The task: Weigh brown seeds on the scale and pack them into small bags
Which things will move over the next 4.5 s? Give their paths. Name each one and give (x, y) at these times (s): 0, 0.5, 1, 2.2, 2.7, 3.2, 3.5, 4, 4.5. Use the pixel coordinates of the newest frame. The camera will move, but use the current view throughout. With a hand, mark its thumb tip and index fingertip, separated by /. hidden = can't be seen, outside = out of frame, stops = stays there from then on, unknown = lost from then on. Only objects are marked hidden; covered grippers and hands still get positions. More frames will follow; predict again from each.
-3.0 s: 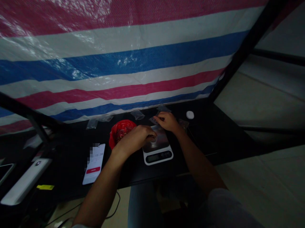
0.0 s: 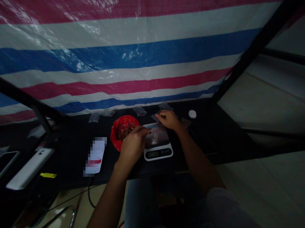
left hand: (145, 132)/(150, 129) (128, 136)/(129, 131) unknown
right hand: (156, 115)/(160, 121) (156, 115)/(160, 121) (148, 133)/(146, 133) (155, 116)/(155, 119) (155, 117)/(155, 120) (156, 121)/(155, 122) (161, 138)/(161, 138) (162, 140)/(160, 141) (159, 144)/(158, 144)

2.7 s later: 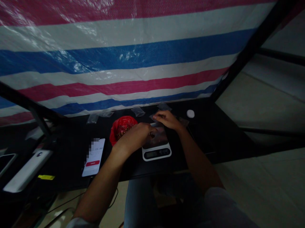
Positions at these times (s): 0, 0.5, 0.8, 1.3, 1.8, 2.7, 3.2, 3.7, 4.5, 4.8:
left hand: (152, 136)/(159, 136) (153, 136)/(162, 132) (153, 132)/(158, 129) (138, 161)/(142, 160) (135, 168)/(138, 167) (127, 139)/(130, 133) (127, 141)/(131, 137) (126, 138)/(130, 138) (140, 130)/(145, 129) (151, 135)/(154, 138)
right hand: (153, 117)/(153, 120) (154, 122)/(153, 122) (160, 138)/(159, 138) (160, 140)/(158, 141) (157, 144)/(156, 144) (174, 133)/(171, 129) (189, 141)/(195, 132) (165, 132)/(164, 126) (171, 134)/(171, 131) (172, 134)/(171, 132)

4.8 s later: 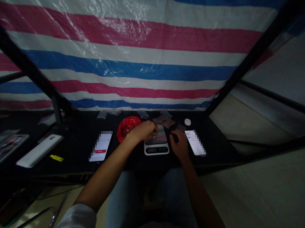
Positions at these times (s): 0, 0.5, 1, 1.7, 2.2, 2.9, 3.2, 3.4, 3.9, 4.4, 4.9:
left hand: (154, 133)/(156, 136) (153, 135)/(156, 135) (157, 134)/(161, 134) (147, 132)/(151, 131) (146, 134)/(150, 131) (154, 133)/(158, 132) (153, 133)/(158, 126) (149, 134)/(150, 131) (148, 137)/(150, 138) (149, 134)/(153, 127) (148, 133)/(151, 129)
right hand: (171, 135)/(170, 133) (171, 135)/(171, 134) (162, 144)/(159, 136) (164, 140)/(158, 136) (164, 131)/(159, 129) (158, 129)/(156, 130) (156, 129)/(154, 130) (156, 131)/(153, 131) (159, 138)/(158, 140) (158, 133)/(155, 131) (158, 139)/(158, 138)

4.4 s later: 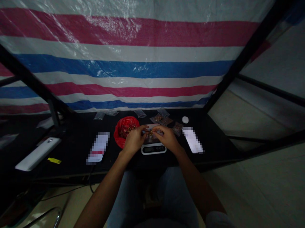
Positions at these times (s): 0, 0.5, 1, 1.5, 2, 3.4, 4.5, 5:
left hand: (146, 133)/(149, 127) (145, 133)/(148, 128) (143, 133)/(146, 131) (144, 134)/(147, 131) (140, 132)/(143, 129) (134, 133)/(137, 134) (151, 131)/(154, 132) (150, 133)/(154, 129)
right hand: (154, 132)/(151, 131) (155, 138)/(155, 137) (154, 138)/(152, 139) (150, 131)/(148, 132) (162, 139)/(161, 140) (165, 137)/(163, 139) stops

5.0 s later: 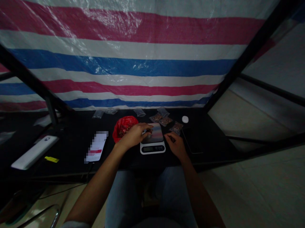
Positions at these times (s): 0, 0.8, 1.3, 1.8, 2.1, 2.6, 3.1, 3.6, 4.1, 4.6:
small clear plastic cup: (149, 135) (149, 135) (149, 135) (149, 135) (149, 135) (149, 135) (149, 135) (150, 133) (147, 131) (142, 130)
small clear zip bag: (140, 112) (140, 112) (140, 112) (140, 112) (140, 112) (146, 107) (136, 124) (138, 136) (137, 134) (136, 134)
left hand: (149, 133)/(154, 129) (144, 130)/(150, 127) (138, 130)/(143, 127) (137, 131)/(142, 128) (137, 115)/(145, 110) (143, 113)/(146, 109) (140, 131)/(139, 124) (142, 141)/(141, 133) (147, 138)/(144, 131) (146, 136)/(144, 128)
right hand: (166, 135)/(164, 137) (153, 127)/(151, 128) (150, 128)/(147, 129) (150, 127)/(147, 129) (161, 128)/(158, 130) (167, 134)/(164, 135) (152, 139)/(151, 131) (148, 136)/(148, 131) (148, 135)/(143, 131) (141, 133)/(138, 132)

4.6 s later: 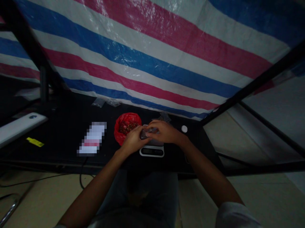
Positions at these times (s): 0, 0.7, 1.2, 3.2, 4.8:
small clear plastic cup: (148, 131) (150, 132) (150, 133) hidden (157, 137)
small clear zip bag: (144, 134) (146, 136) (144, 135) (152, 120) (152, 120)
left hand: (150, 137)/(149, 129) (151, 138)/(149, 127) (147, 136)/(146, 125) (135, 134)/(140, 131) (157, 136)/(162, 138)
right hand: (148, 134)/(144, 132) (150, 133)/(149, 128) (151, 136)/(148, 130) (167, 124)/(163, 126) (167, 126)/(164, 131)

